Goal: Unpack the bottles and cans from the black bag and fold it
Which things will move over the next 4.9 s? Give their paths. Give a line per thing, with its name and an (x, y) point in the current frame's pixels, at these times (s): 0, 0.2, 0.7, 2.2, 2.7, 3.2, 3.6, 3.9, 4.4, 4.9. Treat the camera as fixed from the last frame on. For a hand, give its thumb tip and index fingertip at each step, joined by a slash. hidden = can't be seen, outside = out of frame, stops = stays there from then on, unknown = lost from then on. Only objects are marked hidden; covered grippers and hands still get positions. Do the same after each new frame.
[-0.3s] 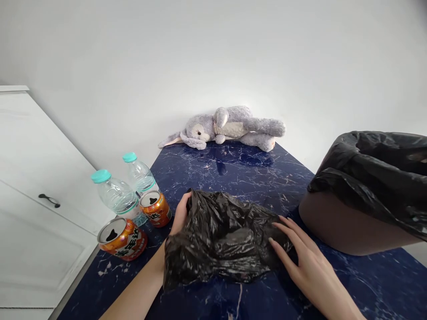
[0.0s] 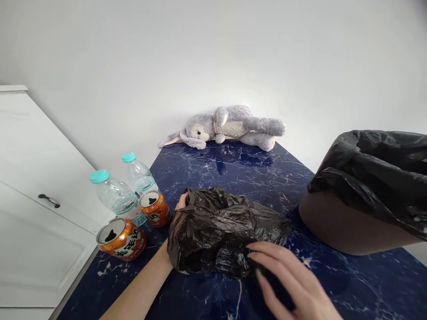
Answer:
black plastic bag: (225, 233) (225, 232) (240, 216) (248, 230) (256, 239) (258, 245) (247, 232) (245, 238) (250, 235) (259, 249)
right hand: (259, 274)/(246, 251) (236, 298)/(225, 262) (296, 266)/(292, 231) (242, 268)/(230, 235) (307, 273)/(301, 258) unknown

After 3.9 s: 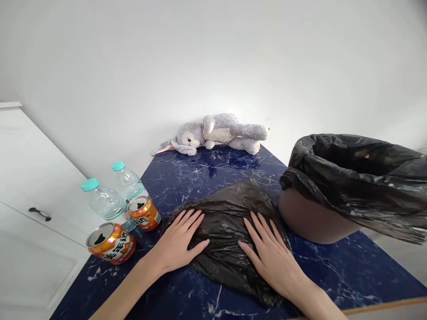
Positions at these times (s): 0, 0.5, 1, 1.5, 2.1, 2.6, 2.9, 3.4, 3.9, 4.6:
black plastic bag: (228, 238) (232, 234) (236, 245) (258, 225) (223, 225) (220, 221) (220, 221) (219, 221) (210, 233) (247, 223)
left hand: (205, 243)/(207, 217) (211, 229)/(215, 205) (194, 286)/(201, 263) (197, 225)/(200, 216) (200, 227)/(206, 209) (200, 226)/(205, 208) (197, 225)/(199, 210) (177, 233)/(169, 224) (161, 239)/(153, 230) (242, 191)/(245, 190)
right hand: (240, 245)/(244, 219) (247, 298)/(234, 258) (284, 283)/(266, 277) (221, 263)/(213, 225) (230, 226)/(226, 208) (230, 219)/(225, 203) (231, 219)/(225, 203) (233, 219)/(226, 204) (227, 234)/(217, 219) (258, 192)/(247, 179)

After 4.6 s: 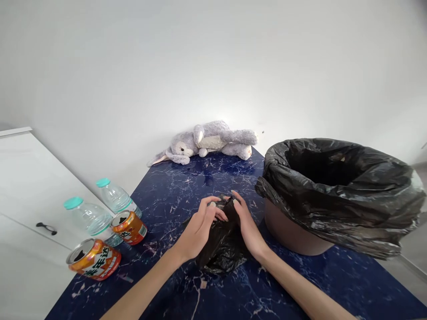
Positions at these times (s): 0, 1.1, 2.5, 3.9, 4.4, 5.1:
black plastic bag: (223, 238) (210, 235) (186, 229) (197, 216) (228, 185) (236, 187)
left hand: (214, 206)/(222, 203) (184, 235)/(200, 223) (175, 217)/(173, 209) (187, 231)/(187, 210) (189, 232)/(189, 213) (190, 232)/(192, 215)
right hand: (236, 204)/(229, 190) (217, 226)/(215, 211) (220, 226)/(218, 217) (196, 246)/(206, 222) (228, 195)/(236, 186) (222, 196)/(226, 186)

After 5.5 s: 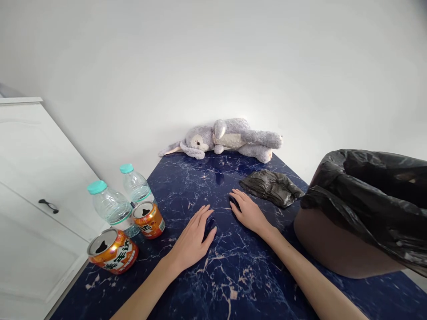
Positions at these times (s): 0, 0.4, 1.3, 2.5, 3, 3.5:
brown trash bin with black liner: (366, 212) (366, 212) (366, 212) (366, 212) (332, 207) (302, 203)
right hand: (232, 203)/(229, 195) (232, 203)/(229, 195) (232, 204)/(228, 196) outside/(409, 280) unknown

